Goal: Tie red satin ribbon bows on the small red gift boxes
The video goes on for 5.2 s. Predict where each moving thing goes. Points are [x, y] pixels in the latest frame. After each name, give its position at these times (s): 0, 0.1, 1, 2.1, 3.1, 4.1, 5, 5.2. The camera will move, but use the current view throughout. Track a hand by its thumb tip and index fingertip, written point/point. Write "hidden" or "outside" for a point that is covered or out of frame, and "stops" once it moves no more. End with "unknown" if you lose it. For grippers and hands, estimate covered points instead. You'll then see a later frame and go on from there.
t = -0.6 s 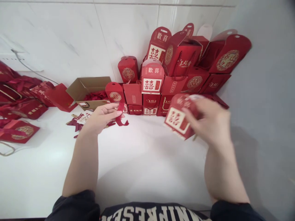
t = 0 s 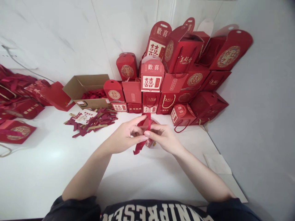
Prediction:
small red gift box with gold cord handles: [149, 136] [149, 135] [149, 135] [144, 139] [145, 142] [145, 142] [145, 142] [142, 141]
red satin ribbon: [146, 128] [146, 127] [168, 133] [166, 153] [167, 152] [171, 147] [171, 148] [173, 147]
left hand: [147, 137]/[147, 116] [149, 139]/[148, 117] [151, 159]/[149, 165] [133, 139]/[148, 134] [147, 137]/[154, 131] [147, 137]/[152, 134] [148, 136]/[149, 138] [142, 128]/[144, 130]
right hand: [147, 131]/[143, 134] [148, 131]/[145, 132] [189, 99]/[190, 99] [159, 135]/[163, 140] [159, 133]/[161, 137] [160, 134]/[162, 139] [157, 135]/[160, 139] [157, 131]/[157, 134]

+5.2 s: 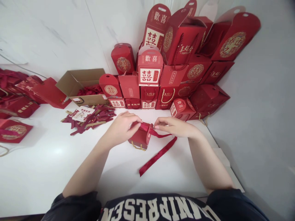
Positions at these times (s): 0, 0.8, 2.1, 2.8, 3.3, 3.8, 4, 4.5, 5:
red satin ribbon: [171, 142] [163, 145] [159, 150] [160, 151] [161, 149] [151, 136] [152, 137] [152, 133] [148, 128]
left hand: [140, 124]/[142, 126] [129, 126]/[130, 121] [128, 128]/[128, 129] [128, 130]/[130, 127] [123, 124]/[124, 127] [114, 120]/[113, 120] [131, 130]/[132, 125] [132, 131]/[124, 134] [116, 131]/[112, 137]
right hand: [155, 127]/[156, 130] [138, 124]/[134, 127] [134, 126]/[134, 124] [133, 127]/[136, 125] [135, 124]/[136, 123] [158, 122]/[158, 126] [155, 132]/[154, 136] [157, 135]/[157, 140] [170, 121]/[174, 123]

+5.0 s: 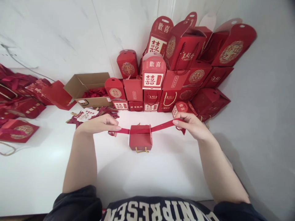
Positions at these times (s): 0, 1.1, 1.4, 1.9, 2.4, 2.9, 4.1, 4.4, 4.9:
small red gift box with gold cord handles: [141, 138] [144, 139] [144, 139] [144, 139] [144, 139] [144, 139] [146, 138] [148, 139] [150, 141]
red satin ribbon: [152, 129] [158, 123] [150, 113] [149, 115] [149, 119] [155, 116] [150, 109] [154, 110] [157, 114]
left hand: [121, 131]/[117, 137] [132, 107]/[135, 102] [152, 112]/[147, 99] [152, 114]/[147, 115] [152, 113]/[149, 119] [149, 118]/[150, 111] [144, 127]/[149, 127] [150, 130]/[155, 131] [152, 140]/[154, 135]
right hand: [173, 122]/[177, 125] [179, 95]/[176, 99] [160, 104]/[158, 105] [153, 107]/[153, 109] [153, 107]/[153, 109] [161, 106]/[165, 109] [155, 93]/[162, 96] [158, 94]/[164, 96] [164, 92]/[171, 95]

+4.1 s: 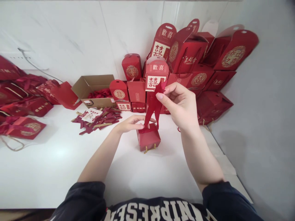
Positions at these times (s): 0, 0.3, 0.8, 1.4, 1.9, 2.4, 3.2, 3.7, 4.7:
small red gift box with gold cord handles: [148, 138] [150, 139] [152, 142] [152, 144] [151, 144] [155, 144] stops
red satin ribbon: [153, 109] [156, 111] [159, 114] [164, 116] [167, 116] [153, 115] [155, 129] [159, 131] [144, 143]
left hand: [146, 128]/[151, 127] [152, 130]/[157, 132] [153, 140]/[156, 136] [154, 140]/[156, 133] [151, 140]/[150, 133] [155, 140]/[158, 137] [156, 141]/[155, 139] [156, 136]/[156, 139] [156, 140]/[152, 141]
right hand: [158, 94]/[165, 97] [160, 96]/[166, 97] [167, 94]/[173, 96] [179, 95]/[183, 99] [186, 96]/[192, 99] [154, 93]/[159, 97] [158, 133]/[154, 131] [167, 133]/[168, 135] [152, 129]/[152, 132]

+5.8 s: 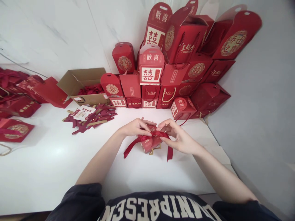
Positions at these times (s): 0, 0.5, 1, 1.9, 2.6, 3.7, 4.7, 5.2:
small red gift box with gold cord handles: [150, 141] [149, 141] [152, 141] [151, 142] [148, 133] stops
red satin ribbon: [155, 134] [153, 133] [148, 135] [153, 134] [153, 132] [152, 128] [157, 124] [156, 123]
left hand: [151, 136]/[152, 136] [151, 136]/[153, 135] [151, 137]/[151, 137] [152, 137]/[154, 137] [151, 129]/[154, 128] [150, 126]/[153, 125] stops
right hand: [162, 140]/[160, 131] [155, 137]/[155, 130] [157, 128]/[155, 129] [158, 130]/[156, 128] [157, 128]/[153, 127] [159, 124]/[156, 122] [164, 118]/[163, 130] [161, 128]/[163, 125]

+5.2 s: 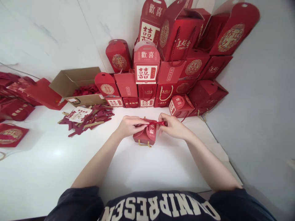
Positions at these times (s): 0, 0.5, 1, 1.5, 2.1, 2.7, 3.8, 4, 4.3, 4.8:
red satin ribbon: [153, 123] [152, 124] [147, 125] [146, 126] [145, 127] [144, 128] [146, 126] [147, 126] [143, 127] [142, 127]
left hand: [146, 126]/[149, 125] [145, 127]/[148, 125] [144, 128]/[145, 123] [139, 126]/[139, 124] [138, 131]/[127, 130] [132, 133]/[128, 137] [146, 129]/[148, 124] [146, 131]/[147, 124] [146, 132]/[147, 125] [145, 128]/[146, 127]
right hand: [159, 128]/[161, 125] [155, 119]/[154, 122] [153, 127]/[152, 123] [158, 125]/[157, 120] [154, 121]/[159, 131] [154, 128]/[159, 131] [154, 128]/[159, 129] [158, 127]/[159, 129] [149, 128]/[142, 124] [146, 127]/[145, 118]

